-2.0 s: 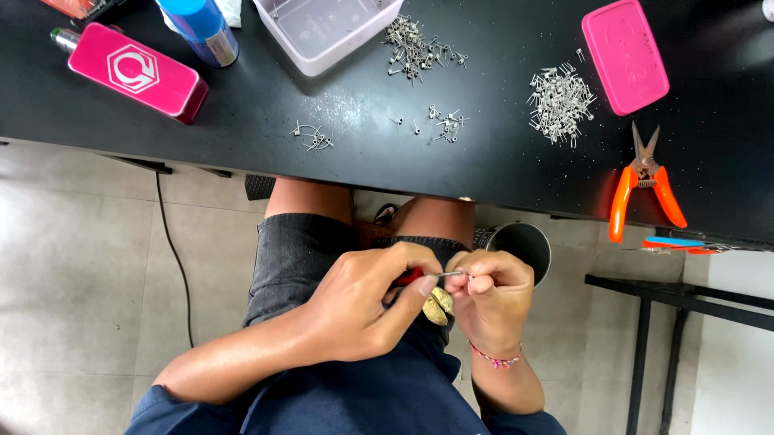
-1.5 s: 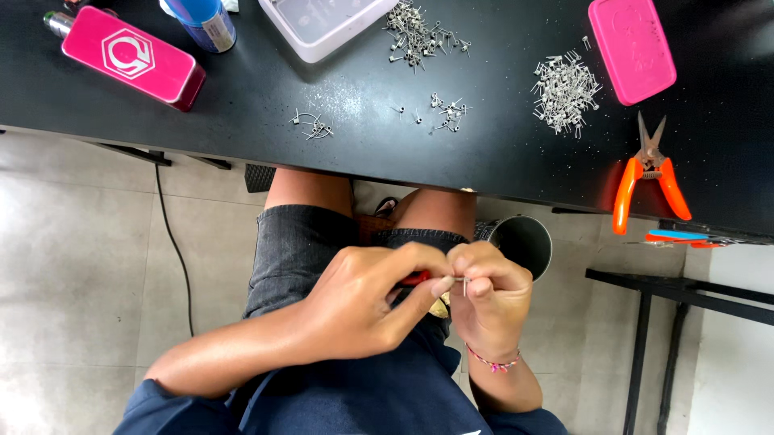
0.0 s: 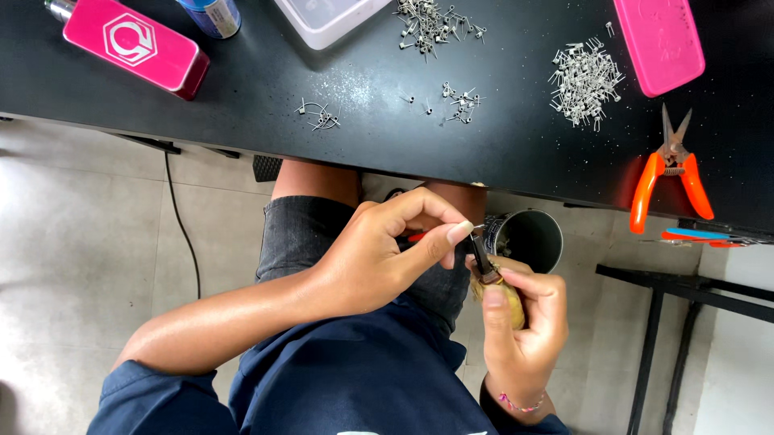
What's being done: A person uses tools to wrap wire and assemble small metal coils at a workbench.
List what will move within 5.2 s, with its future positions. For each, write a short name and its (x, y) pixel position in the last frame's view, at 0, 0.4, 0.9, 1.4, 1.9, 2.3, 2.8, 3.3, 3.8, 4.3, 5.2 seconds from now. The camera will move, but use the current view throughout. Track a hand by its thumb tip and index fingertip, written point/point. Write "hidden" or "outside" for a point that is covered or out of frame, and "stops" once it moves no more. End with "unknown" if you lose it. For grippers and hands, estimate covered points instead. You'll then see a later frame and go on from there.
pliers with yellowish wrapped handles: (493, 283) (488, 281) (486, 281) (486, 286) (480, 289) (476, 290) (480, 289) (486, 290) (483, 288) (487, 293) (488, 296)
small wire coil: (473, 228) (472, 228) (470, 229) (467, 237) (466, 238) (470, 248) (468, 241) (471, 241) (473, 228) (468, 234) (475, 250)
left hand: (462, 231)/(461, 233) (461, 231)/(463, 233) (442, 228)/(463, 215) (452, 244)/(466, 238) (450, 248)/(460, 242) (455, 250)/(459, 257) (454, 247)/(460, 246) (452, 242)/(470, 241) (461, 230)/(464, 218) (450, 240)/(467, 226) (456, 253)/(469, 236)
right hand: (491, 291)/(504, 281) (486, 292)/(498, 285) (480, 293)/(493, 286) (492, 297)/(502, 283) (479, 299)/(492, 290) (498, 304)/(498, 290) (490, 301)/(496, 292) (483, 303)/(507, 295) stops

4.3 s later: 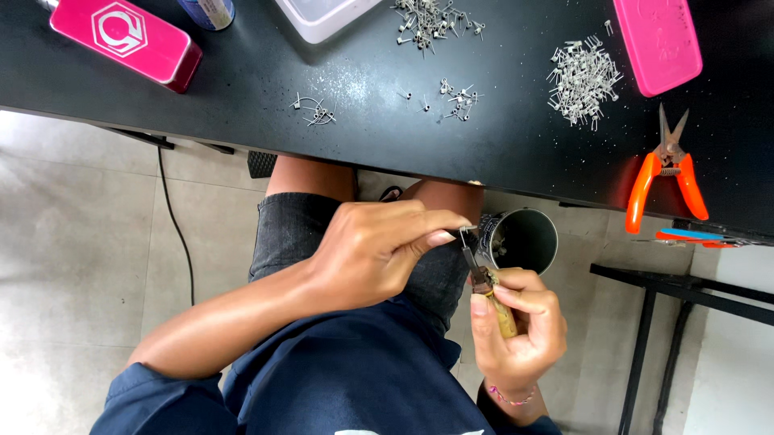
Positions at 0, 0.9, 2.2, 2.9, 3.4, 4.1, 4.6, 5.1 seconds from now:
red-handled screwdriver: hidden hidden (438, 242) (433, 240) (436, 240) (432, 273) (459, 329) (454, 328)
pliers with yellowish wrapped handles: (486, 289) (488, 290) (493, 287) (493, 292) (498, 300) (504, 316) (500, 350) (488, 342)
small wire coil: (466, 230) (473, 245) (485, 240) (484, 243) (487, 247) hidden hidden (458, 322)
left hand: (447, 235)/(465, 221) (454, 248)/(467, 231) (458, 241)/(472, 228) (469, 245)/(472, 226) (473, 246)/(472, 242) (470, 287)/(475, 280) (450, 318)/(452, 314) (441, 312)/(448, 319)
right hand: (480, 298)/(500, 297) (482, 299)/(502, 294) (489, 297)/(509, 293) (494, 308)/(512, 302) (499, 311)/(517, 306) (521, 329)/(524, 313) (510, 375)/(521, 344) (489, 363)/(503, 346)

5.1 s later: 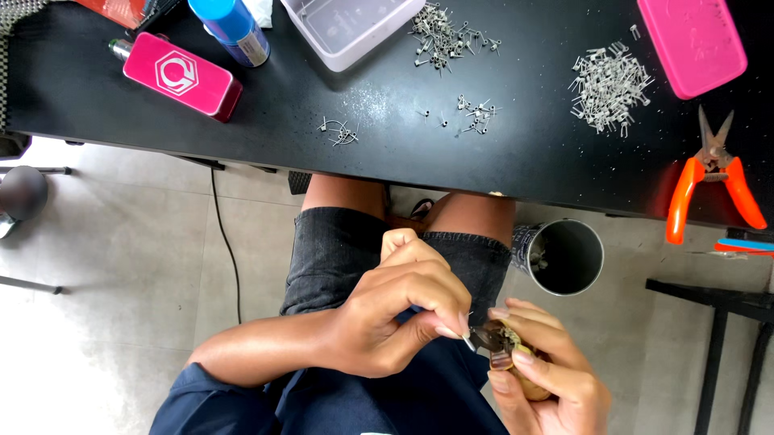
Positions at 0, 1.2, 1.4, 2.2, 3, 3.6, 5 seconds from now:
red-handled screwdriver: (463, 337) (430, 332) (422, 317) (442, 277) (448, 275) (451, 283) (437, 314)
pliers with yellowish wrapped handles: (504, 354) (516, 339) (510, 346) (511, 336) (519, 330) (520, 331) (508, 425)
small wire coil: (467, 331) (466, 361) (465, 348) (490, 282) (514, 283) (514, 287) (469, 370)
left hand: (450, 321)/(458, 328) (464, 348)/(456, 357) (467, 345)/(454, 348) (478, 283)/(474, 285) (494, 274)/(485, 282) (493, 282)/(488, 289) (421, 392)/(446, 352)
right hand: (505, 376)/(519, 358) (530, 352)/(535, 338) (518, 356)/(525, 341) (506, 348)/(529, 335) (515, 346)/(543, 335) (527, 346)/(547, 335) (475, 382)/(512, 428)

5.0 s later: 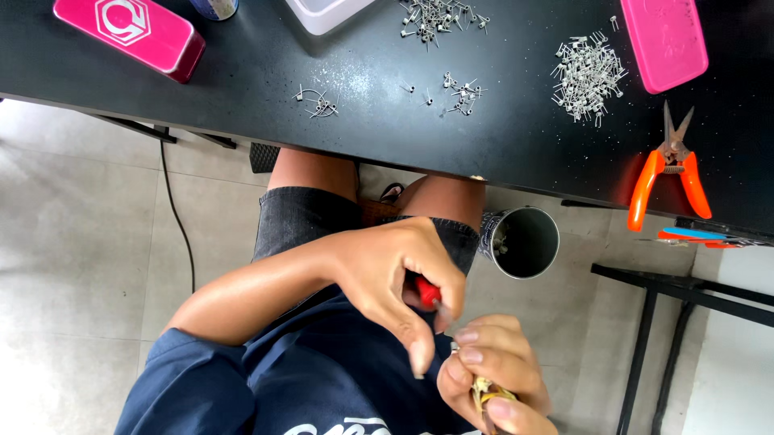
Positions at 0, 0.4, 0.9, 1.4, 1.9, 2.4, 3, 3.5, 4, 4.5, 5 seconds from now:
red-handled screwdriver: (428, 294) (438, 294) (444, 300) (446, 297) (447, 290) (444, 292) (428, 287) (451, 191) (432, 148) (372, 220) (375, 228)
pliers with yellowish wrapped handles: (493, 401) (506, 397) (525, 385) (521, 372) (522, 351) (510, 350) (503, 339) (428, 269) (434, 274) stops
small wire coil: (455, 349) hidden hidden hidden hidden hidden hidden hidden (451, 146) (443, 137) (444, 137)
left hand: (414, 373)/(435, 332) (452, 331)/(476, 328) (463, 333)/(479, 337) (459, 330)/(483, 330) (465, 336)/(494, 322) (466, 330)/(485, 326) (455, 324)/(472, 320) (447, 198)/(458, 196) (431, 144)/(441, 135) (397, 209)/(417, 189) (403, 214)/(416, 204)
right hand: (458, 361)/(501, 405) (473, 355)/(516, 391) (486, 368)/(529, 375) (479, 360)/(517, 356) (483, 346)/(517, 335) (459, 356)/(504, 334) (474, 368)/(503, 322) (419, 273)/(434, 252) (438, 235)/(440, 220) (467, 145)/(461, 130) (446, 163)/(443, 144)

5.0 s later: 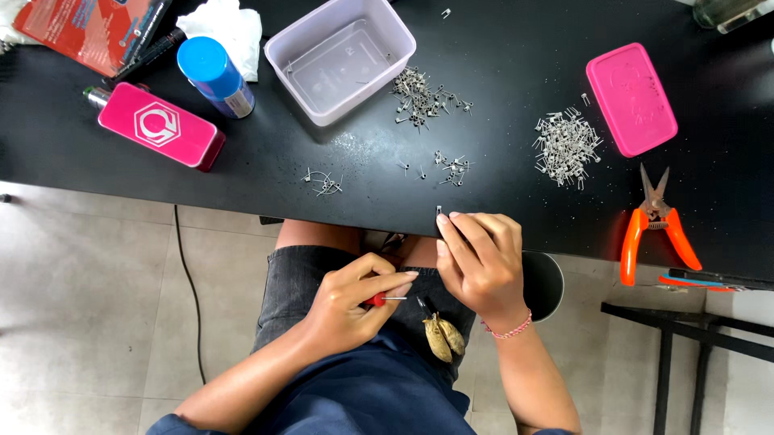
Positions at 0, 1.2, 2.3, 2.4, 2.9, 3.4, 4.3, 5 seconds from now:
red-handled screwdriver: (379, 298) (385, 310) (385, 317) (387, 318) (387, 318) (399, 318) (431, 345) hidden
small wire coil: hidden hidden hidden (452, 181) (474, 210) (475, 206) (480, 331) (468, 324)
left hand: (404, 284)/(416, 275) (408, 297)/(422, 291) (410, 304)/(422, 298) (411, 305)/(423, 299) (410, 302)/(424, 298) (421, 306)/(437, 299) (444, 350)/(452, 343) (463, 324)/(458, 318)
right hand: (442, 236)/(438, 219) (517, 196)/(521, 186) (467, 190)/(463, 184) (455, 189)/(454, 181) (490, 211)/(481, 202) (487, 206)/(484, 204) (483, 342)/(502, 336) (480, 323)/(487, 308)

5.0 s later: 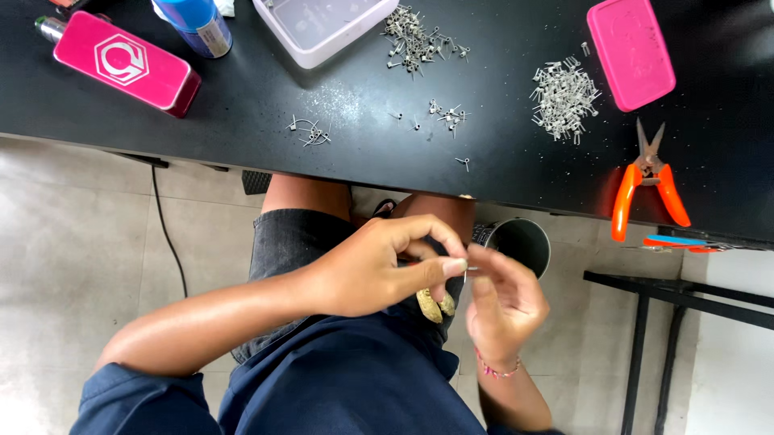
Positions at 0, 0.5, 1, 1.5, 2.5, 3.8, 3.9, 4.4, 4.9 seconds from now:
pliers with yellowish wrapped handles: (434, 302) (426, 293) (497, 291) (481, 280) (469, 281) (463, 283) (461, 280) (464, 282) (471, 281)
small wire coil: (466, 269) (467, 250) (475, 242) (469, 235) (448, 233) (453, 238) (457, 239) (458, 245) (466, 244)
left hand: (461, 269)/(455, 265) (460, 240)/(461, 261) (467, 239)/(468, 251) (458, 234)/(460, 242) (436, 232)/(442, 232) (441, 241)/(447, 250) (442, 240)/(450, 250) (443, 246)/(452, 248) (448, 251)/(463, 238)
right hand: (475, 276)/(482, 262) (416, 302)/(429, 268) (502, 302)/(511, 289) (486, 299)/(501, 292) (491, 298)/(495, 293) (473, 300)/(490, 295) (479, 302)/(490, 294) (480, 302)/(486, 293) (476, 303)/(499, 300)

